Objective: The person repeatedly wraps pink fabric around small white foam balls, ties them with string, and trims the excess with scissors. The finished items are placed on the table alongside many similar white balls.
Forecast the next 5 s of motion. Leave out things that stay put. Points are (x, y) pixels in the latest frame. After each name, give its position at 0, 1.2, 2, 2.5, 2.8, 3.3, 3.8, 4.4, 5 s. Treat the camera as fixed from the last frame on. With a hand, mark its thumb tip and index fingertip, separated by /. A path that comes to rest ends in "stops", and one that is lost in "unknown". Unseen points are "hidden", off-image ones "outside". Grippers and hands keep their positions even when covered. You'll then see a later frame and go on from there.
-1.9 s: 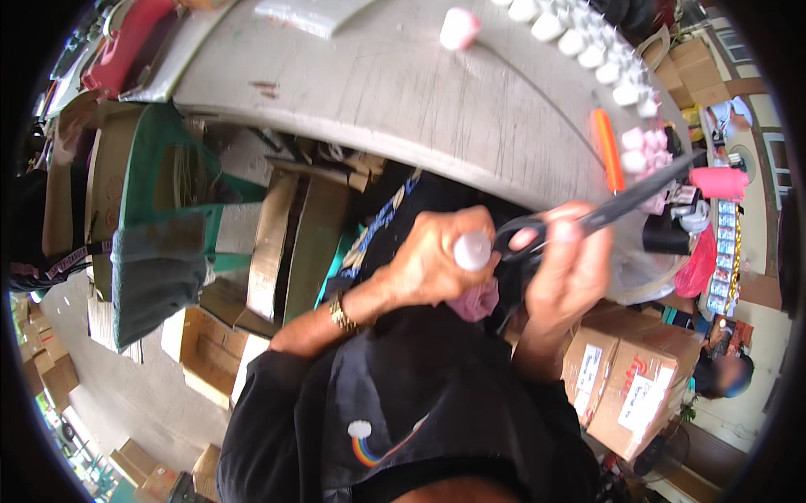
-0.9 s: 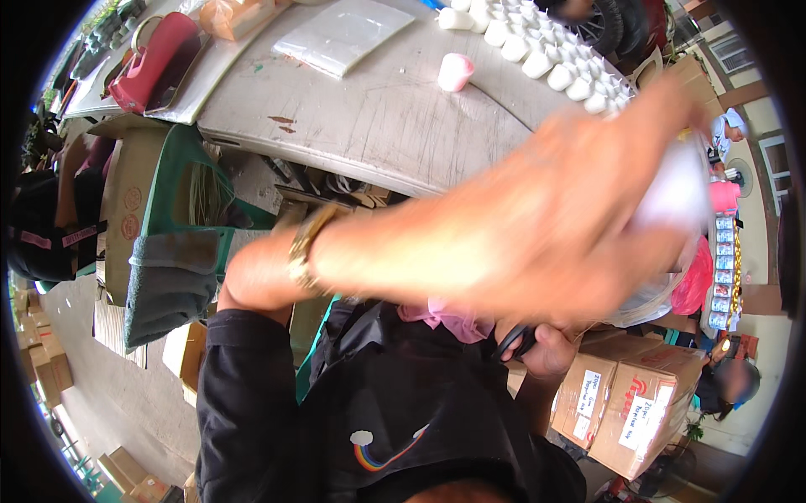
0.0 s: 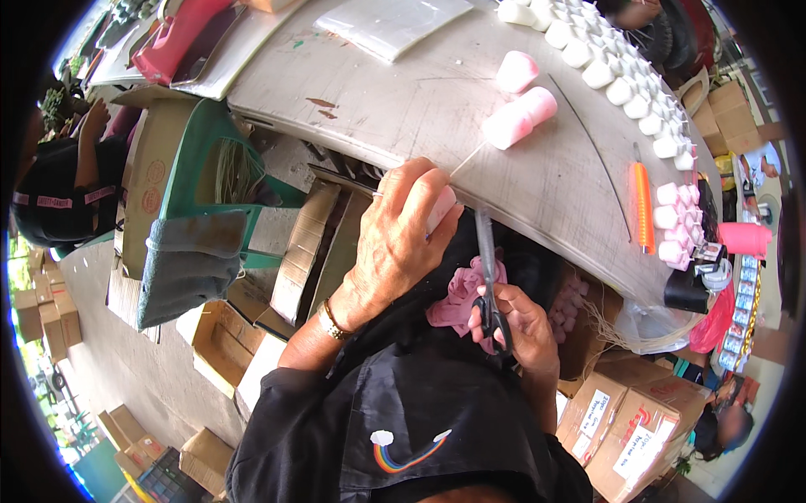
black-handled scissors: (489, 287) (464, 252) (591, 159) stops
small pink candle: (437, 207) (399, 211) (526, 221) (661, 202) stops
small pink candle: (506, 126) (506, 126) (506, 126) (506, 126) (506, 126) (506, 126) (462, 135) hidden hidden
small pink candle: (536, 106) (536, 106) (536, 106) (536, 106) (536, 106) (536, 106) (488, 99) (502, 157) hidden
white wick string: (466, 161) (452, 161) (481, 162) (481, 162) (481, 162) (430, 136) (574, 71) (595, 192) (576, 128)
left hand: (453, 208)/(451, 175) (427, 210)/(418, 187) (529, 238)/(515, 162) (453, 180)/(443, 140) (431, 169)/(429, 157) (374, 146)/(362, 150) (459, 168)/(461, 163) (530, 204)/(534, 192) (551, 141)/(550, 143)
right hand: (491, 331)/(481, 285) (460, 290)/(459, 246) (521, 272)/(533, 217) (655, 206)/(666, 185) (635, 201)/(646, 181) (569, 215)/(577, 200) (525, 218)/(536, 199) (572, 187)/(583, 187) (573, 157)/(582, 156)

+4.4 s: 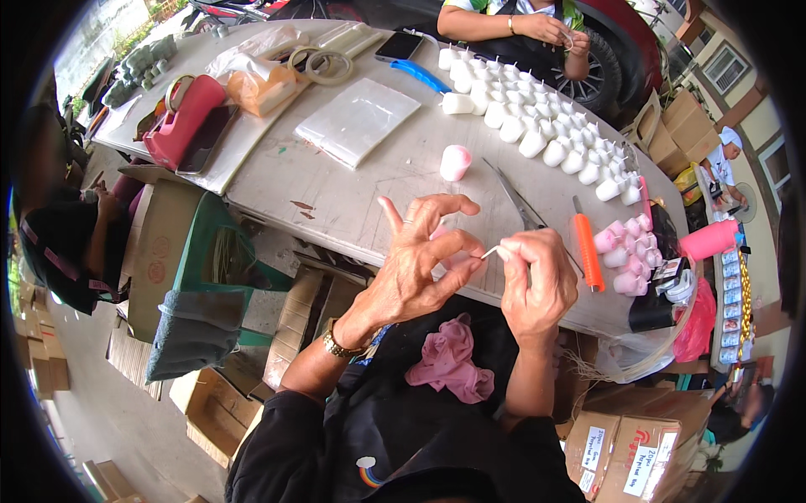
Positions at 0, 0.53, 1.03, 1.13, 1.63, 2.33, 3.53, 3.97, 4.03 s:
white wick string: (491, 251) (477, 207) (496, 220) (495, 223) (485, 219) (469, 208) (453, 195) (444, 201) (445, 201)
left hand: (469, 268)/(470, 258) (478, 215)/(479, 216) (495, 237)/(495, 224) (497, 238)/(496, 224) (491, 235)/(486, 227) (480, 223)/(472, 217) (469, 220)/(461, 204) (459, 216)/(452, 207) (460, 217)/(453, 209)
right hand: (497, 248)/(502, 247) (499, 223)/(503, 222) (506, 217)/(508, 224) (505, 219)/(507, 226) (500, 227)/(503, 220) (485, 217)/(492, 211) (476, 211)/(476, 202) (470, 205)/(470, 198) (470, 205)/(470, 198)

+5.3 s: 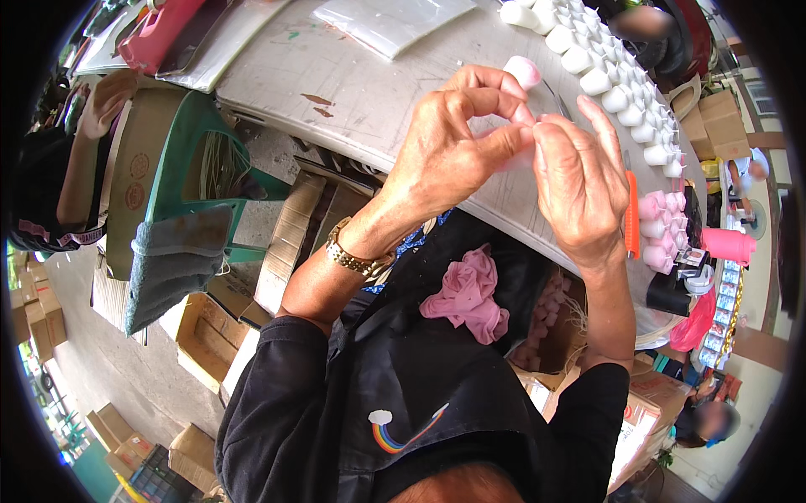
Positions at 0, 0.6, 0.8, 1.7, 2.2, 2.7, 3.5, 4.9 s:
small pink candle: hidden (489, 127) (489, 126) (492, 181) hidden hidden hidden hidden
white wick string: (535, 122) hidden hidden (536, 175) (472, 297) (477, 291) (475, 290) (463, 288)
left hand: (534, 136)/(525, 129) (528, 137)/(525, 130) (529, 137)/(525, 129) (520, 188)/(523, 175) (465, 302)/(468, 288) (466, 293)/(465, 283) (464, 291)/(462, 281) (458, 288)/(460, 286)
right hand: (539, 137)/(543, 122) (532, 135)/(537, 118) (532, 133)/(539, 120) (540, 174)/(543, 162) (478, 296)/(480, 294) (486, 296)/(489, 292) (475, 289)/(480, 285) (467, 296)/(469, 292)

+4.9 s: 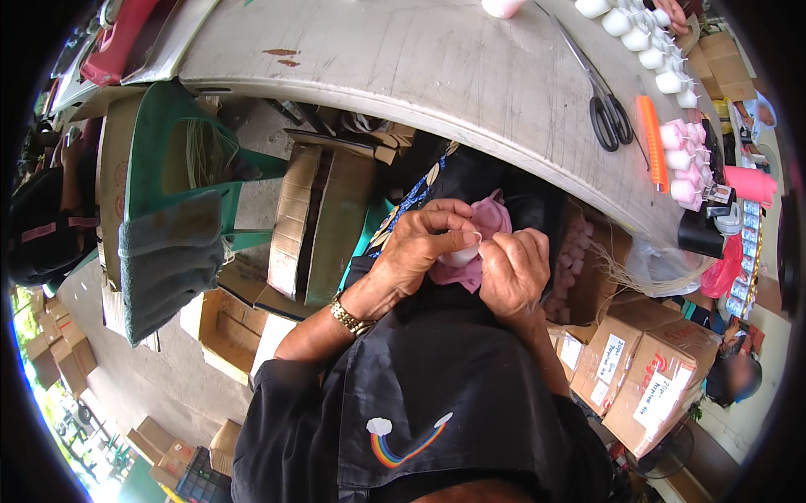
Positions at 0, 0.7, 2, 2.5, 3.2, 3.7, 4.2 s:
small pink candle: (458, 251) (453, 230) (412, 202) (405, 193) (395, 212) (441, 237) (446, 265)
small pink candle: hidden (469, 267) (435, 236) (427, 227) (445, 239) (470, 231) (469, 238)
white wick string: (480, 238) (454, 192) (451, 255) (448, 246) (480, 230) (450, 221) hidden
left hand: (474, 239)/(476, 236) (445, 200)/(454, 201) (398, 181)/(417, 180) (390, 172)/(402, 175) (385, 176)/(398, 185) (438, 216)/(450, 225) (458, 249)/(458, 263)
right hand: (486, 247)/(487, 242) (478, 245)/(487, 218) (460, 252)/(463, 241) (449, 245)/(456, 235) (496, 217)/(486, 228) (496, 208)/(488, 218) (496, 211)/(492, 215)

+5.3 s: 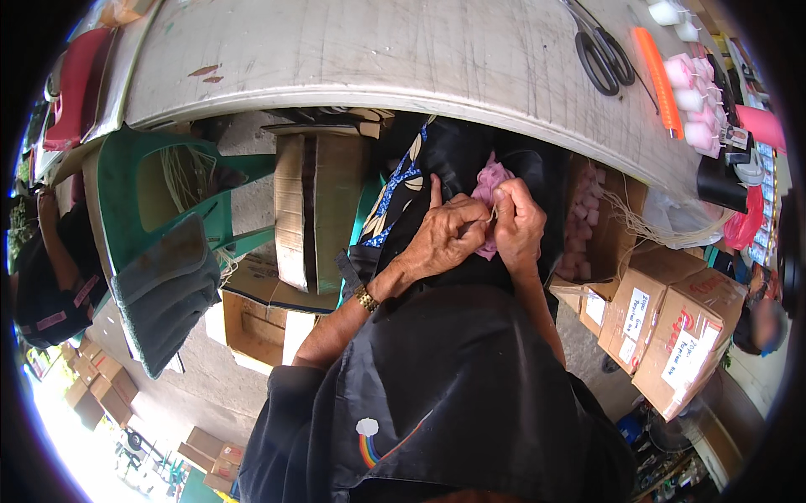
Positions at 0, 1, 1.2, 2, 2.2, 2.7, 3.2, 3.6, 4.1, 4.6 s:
small pink candle: hidden (461, 237) (456, 236) (439, 229) (447, 220) (436, 220) (439, 211) (444, 214) (453, 204) (452, 207)
white wick string: (492, 215) (480, 219) (486, 196) (485, 190) (485, 189) (468, 185) (445, 185) (458, 189) (480, 170) (485, 157)
left hand: (482, 230)/(482, 226) (456, 216)/(455, 243) (450, 210)/(455, 231) (437, 247)/(450, 204) (437, 236)/(450, 204) (429, 232)/(449, 205) (424, 222)/(443, 197) (432, 232)/(450, 203) (439, 217)/(452, 190) (439, 222)/(451, 191)
right hand: (501, 186)/(498, 193) (496, 188)/(494, 185) (507, 184)/(506, 181) (451, 247)/(448, 222) (460, 249)/(456, 236) (442, 263)/(442, 252) (429, 269)/(420, 249) (428, 273)/(426, 250) (455, 265)/(448, 246) (443, 271)/(443, 246)

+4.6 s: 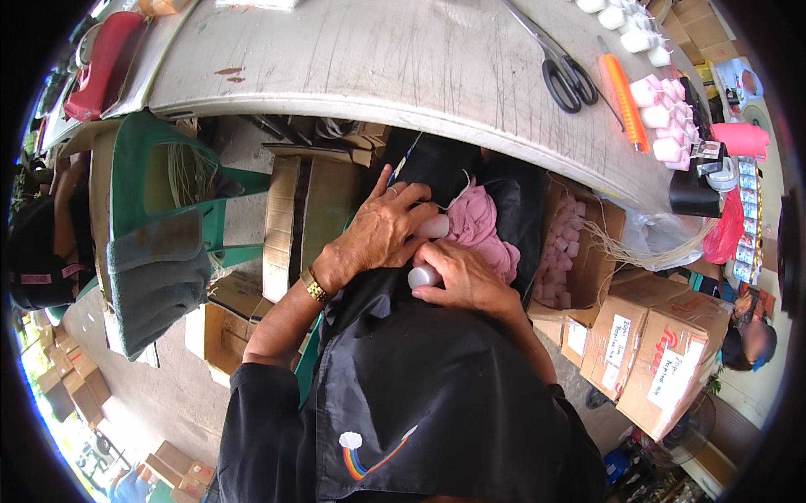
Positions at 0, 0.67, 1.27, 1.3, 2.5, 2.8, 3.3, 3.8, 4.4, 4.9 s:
small pink candle: (423, 277) (554, 123) (520, 82) stops
small pink candle: (432, 226) (407, 208) (386, 198) (385, 196) (456, 194) (461, 220) (436, 213) (431, 215) (433, 211) (434, 207)
white wick string: (465, 180) (449, 179) (398, 144) (400, 146) (467, 188) (484, 203) (488, 197) (490, 197) (334, 189) (469, 177)
left hand: (419, 240)/(432, 211) (419, 230)/(414, 186) (377, 207)/(393, 153) (383, 211)/(390, 152) (487, 231)/(474, 153) (482, 235)/(482, 193) (473, 207)/(479, 202) (476, 212)/(471, 205) (466, 204)/(465, 189) (458, 187)/(449, 176)
right hand: (421, 287)/(422, 263) (538, 126)/(558, 100) (500, 80)/(517, 57) (506, 86)/(523, 62) (501, 199)/(504, 186) (497, 190)/(509, 184) (471, 222)/(491, 222) (483, 208)/(495, 188) (485, 187)/(481, 176) (482, 176)/(483, 169)

